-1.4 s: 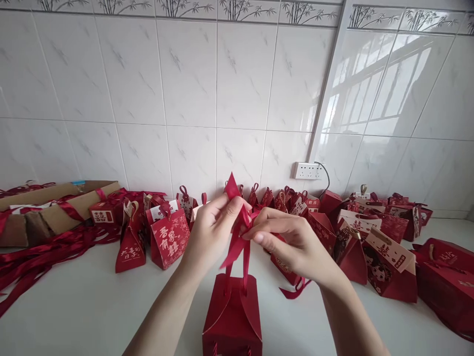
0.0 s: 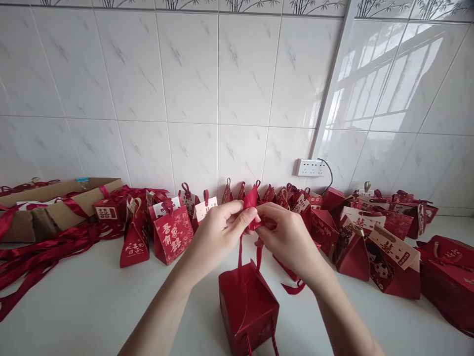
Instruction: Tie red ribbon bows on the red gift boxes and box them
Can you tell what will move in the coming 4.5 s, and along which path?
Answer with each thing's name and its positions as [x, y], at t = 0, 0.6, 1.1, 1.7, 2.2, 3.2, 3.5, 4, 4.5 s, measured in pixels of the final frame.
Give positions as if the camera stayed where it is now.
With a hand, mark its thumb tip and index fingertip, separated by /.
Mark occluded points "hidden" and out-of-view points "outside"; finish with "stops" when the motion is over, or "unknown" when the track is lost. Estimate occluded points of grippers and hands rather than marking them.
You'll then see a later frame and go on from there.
red gift box with rope handles: [248, 307] [248, 305] [248, 304] [251, 306] [252, 306] outside outside outside outside
red satin ribbon: [251, 216] [249, 220] [255, 219] [246, 227] [250, 273] [263, 335] outside outside outside
left hand: [257, 208]/[256, 224] [251, 203]/[250, 220] [255, 205]/[256, 225] [204, 227]/[208, 233] [173, 270]/[173, 278] [244, 354]/outside outside outside outside
right hand: [261, 225]/[249, 227] [261, 224]/[258, 223] [272, 207]/[279, 182] [290, 213]/[287, 197] [340, 259]/[338, 247] [282, 307]/[288, 324] [289, 338]/outside outside outside

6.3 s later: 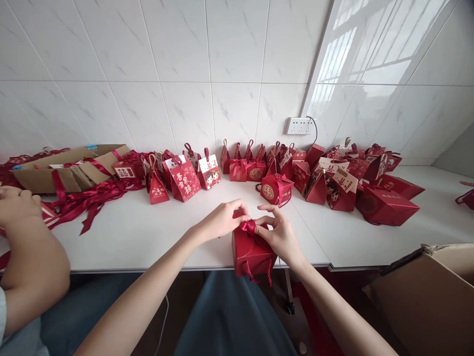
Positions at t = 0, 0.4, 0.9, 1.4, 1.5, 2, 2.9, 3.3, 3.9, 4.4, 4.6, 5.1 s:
red gift box with rope handles: [253, 249] [254, 252] [256, 259] [254, 261] [253, 261] [255, 258] [254, 258] [252, 252] [248, 248] [249, 246] [249, 247] [241, 237]
red satin ribbon: [248, 226] [251, 228] [255, 233] [255, 234] [254, 233] [255, 236] [253, 249] [249, 242] [248, 239] [249, 241] [248, 236] [239, 225]
left hand: [249, 218]/[246, 220] [250, 233]/[249, 237] [254, 223]/[251, 239] [251, 226]/[249, 244] [251, 227]/[249, 246] [245, 223]/[243, 239] [232, 245]/[231, 259] [234, 242]/[232, 257] [227, 238]/[227, 248] [227, 237]/[230, 247] [230, 241]/[228, 239] [207, 225]/[201, 219]
right hand: [251, 224]/[258, 212] [257, 227]/[258, 216] [258, 224]/[262, 224] [259, 237]/[258, 235] [258, 236]/[257, 236] [266, 233]/[262, 237] [270, 247]/[289, 273] [261, 234]/[275, 253] [266, 236]/[274, 249] [271, 239]/[279, 253] [278, 239]/[276, 250] [284, 250]/[275, 243]

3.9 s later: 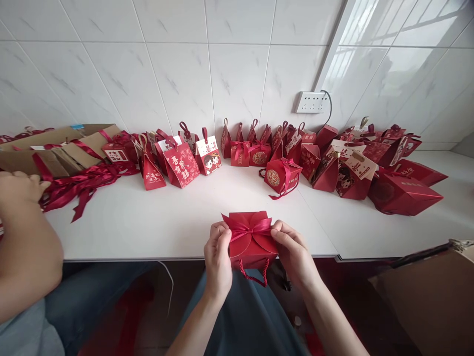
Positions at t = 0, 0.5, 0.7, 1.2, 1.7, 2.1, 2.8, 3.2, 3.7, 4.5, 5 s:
red gift box with rope handles: [251, 240] [252, 239] [251, 238] [242, 227] [238, 239] [241, 241] [247, 244] [247, 244] [248, 243] [256, 245] [259, 241]
red satin ribbon: [250, 230] [252, 232] [250, 227] [241, 215] [241, 223] [243, 225] [247, 227] [255, 230] [254, 229] [257, 230] [260, 222]
left hand: [228, 229]/[227, 240] [227, 228]/[230, 238] [231, 233]/[228, 229] [204, 215]/[198, 207] [219, 217]/[219, 228] [217, 220]/[220, 227] [234, 214]/[237, 225] [254, 229]/[250, 231] [253, 224]/[250, 231] [251, 227]/[248, 233] [252, 223]/[251, 229]
right hand: [271, 228]/[280, 242] [277, 231]/[285, 245] [284, 231]/[281, 242] [291, 243]/[281, 235] [266, 248]/[273, 227] [241, 266]/[268, 215] [288, 218]/[273, 232] [270, 235]/[282, 259] [269, 247]/[284, 273] [213, 282]/[222, 315] [237, 255]/[224, 281]

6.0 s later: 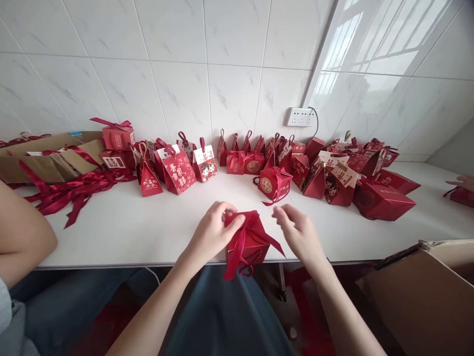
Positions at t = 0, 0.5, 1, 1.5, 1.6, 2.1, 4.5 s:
red gift box with rope handles: [247, 242] [247, 242] [246, 240] [241, 243] [241, 241] [247, 242] outside
left hand: [242, 218]/[236, 220] [232, 220]/[223, 238] [230, 220]/[222, 238] [232, 219]/[223, 234] [230, 218]/[222, 234] [232, 217]/[222, 232] [298, 236]/[296, 242]
right hand: [274, 210]/[278, 229] [256, 214]/[264, 228] [264, 216]/[268, 231] [245, 227]/[236, 229] [247, 234]/[237, 235] [245, 313]/[242, 309] outside

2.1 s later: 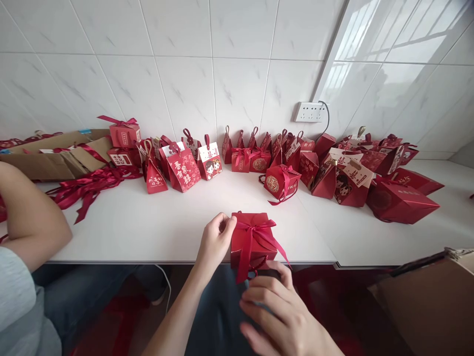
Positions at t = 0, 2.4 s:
red gift box with rope handles: [252, 242] outside
left hand: [236, 216]/[226, 232] [305, 237]/[302, 242]

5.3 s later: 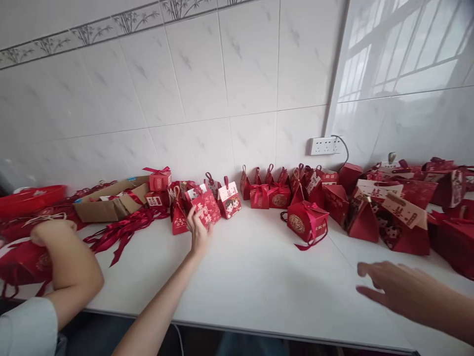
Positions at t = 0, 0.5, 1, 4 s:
red gift box with ribbon and gold emblem: [307, 222] [301, 218] [257, 219] [249, 209]
left hand: [208, 223]/[205, 211] [245, 244]/[248, 233] [248, 221]/[243, 211] unknown
right hand: [357, 281]/[367, 279] [296, 221]/[317, 206] [260, 236]/[267, 210] [265, 225]/[257, 183]

